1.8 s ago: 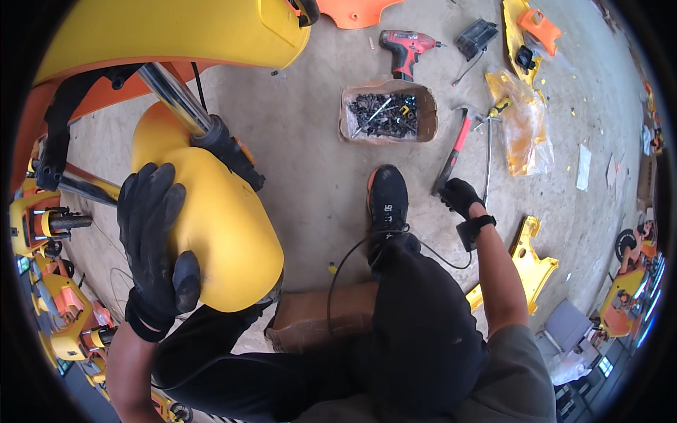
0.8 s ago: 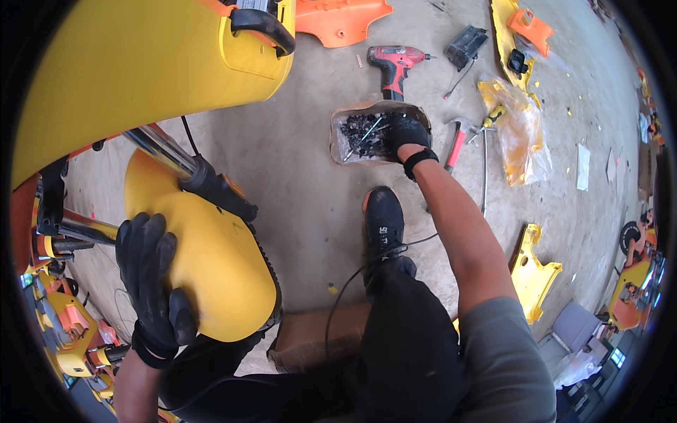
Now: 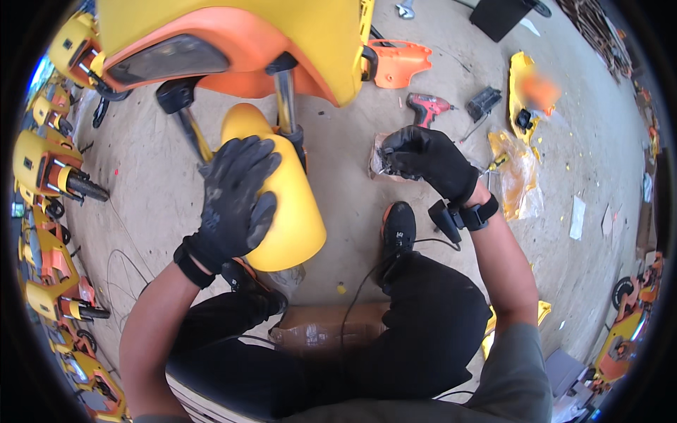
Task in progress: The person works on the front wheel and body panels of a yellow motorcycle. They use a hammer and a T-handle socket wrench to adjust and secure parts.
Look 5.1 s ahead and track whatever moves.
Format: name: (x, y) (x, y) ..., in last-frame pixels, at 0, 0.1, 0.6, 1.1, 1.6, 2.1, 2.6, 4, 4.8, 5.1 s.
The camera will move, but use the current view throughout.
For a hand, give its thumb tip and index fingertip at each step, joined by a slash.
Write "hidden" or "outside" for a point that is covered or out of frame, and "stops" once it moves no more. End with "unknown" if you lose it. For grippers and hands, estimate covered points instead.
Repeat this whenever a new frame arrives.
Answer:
small metal fastener: (383, 154) (366, 150) (217, 219) (241, 207) (250, 202) (246, 203) (247, 203) (244, 200) hidden hidden
left hand: (270, 196)/(275, 160) (273, 191)/(277, 156) (218, 241)/(198, 205) (196, 189)/(196, 183) (245, 206)/(249, 201) (236, 200)/(245, 200) (242, 199)/(247, 202) (239, 199)/(243, 198) (240, 197)/(249, 203) (243, 197)/(246, 203)
right hand: (398, 159)/(390, 151) (382, 158)/(370, 144) (225, 226)/(231, 211) (272, 159)/(283, 137) (274, 155)/(279, 121) (262, 158)/(273, 123) (265, 156)/(274, 120) (265, 156)/(272, 122) stops

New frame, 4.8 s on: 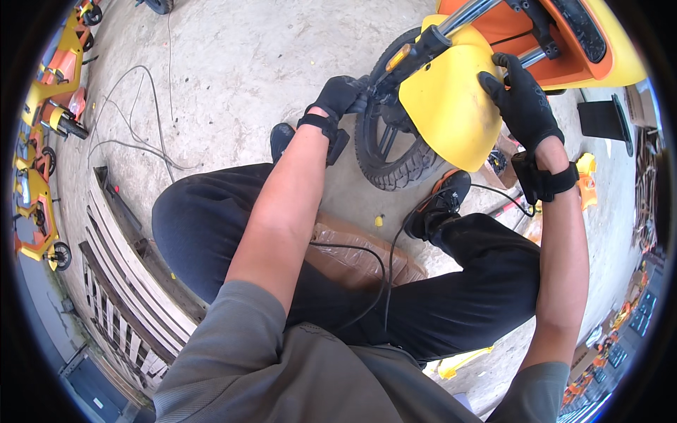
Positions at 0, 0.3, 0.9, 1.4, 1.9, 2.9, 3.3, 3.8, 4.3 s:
left hand: (368, 80)/(368, 90) (371, 82)/(367, 89) (370, 84)/(369, 89) (370, 83)/(365, 95) (370, 86)/(368, 87) (408, 13)/(404, 20) (514, 26)/(510, 52) (442, 41)/(432, 43) (437, 79)/(428, 44)
right hand: (484, 76)/(494, 62) (484, 76)/(494, 62) (484, 76)/(494, 62) (484, 76)/(495, 62) (482, 77)/(497, 59) (467, 59)/(479, 51) (522, 71)/(521, 64) (538, 168)/(538, 167) (523, 150)/(523, 145)

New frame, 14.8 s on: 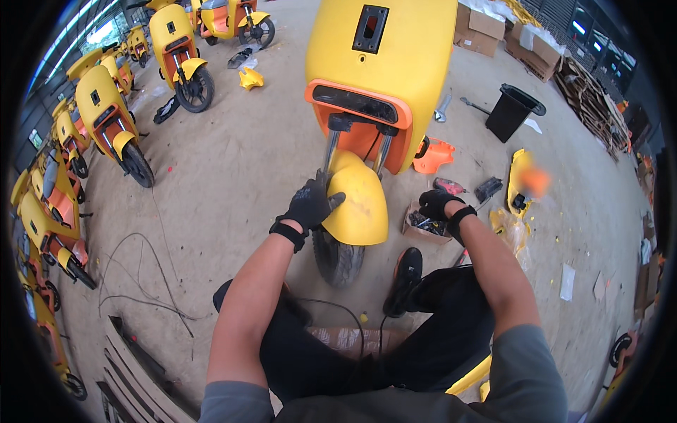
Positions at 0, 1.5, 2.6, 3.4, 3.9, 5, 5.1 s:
left hand: (339, 197)/(324, 172) (340, 196)/(329, 174) (339, 196)/(327, 175) (337, 196)/(325, 174) (343, 197)/(328, 176) (353, 195)/(330, 171) (352, 195)/(329, 172)

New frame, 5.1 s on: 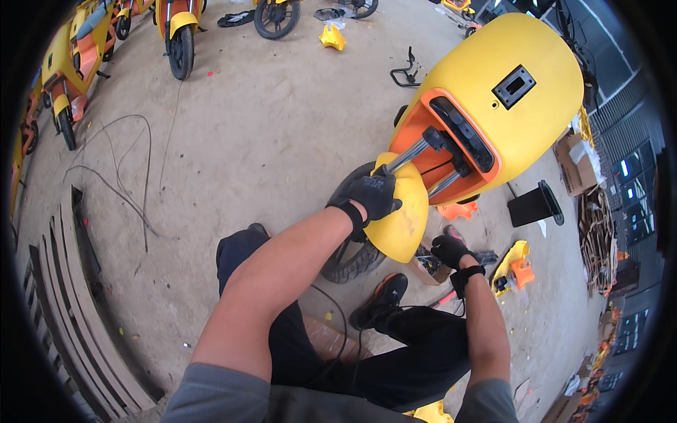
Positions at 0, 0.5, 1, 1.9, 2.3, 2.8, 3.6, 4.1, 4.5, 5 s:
left hand: (396, 205)/(385, 171) (398, 206)/(386, 171) (394, 207)/(390, 179) (390, 208)/(387, 178) (387, 207)/(383, 179) (389, 207)/(387, 175) (401, 203)/(390, 188) (404, 201)/(397, 188) (403, 203)/(394, 187) (401, 204)/(389, 187)
right hand: (433, 250)/(434, 244) (430, 252)/(430, 247) (425, 250)/(425, 246) (412, 260)/(411, 256) (387, 262)/(383, 257) (399, 262)/(394, 258) (400, 273)/(403, 262) (405, 276)/(407, 265) (402, 270)/(410, 267) (399, 271)/(400, 259)

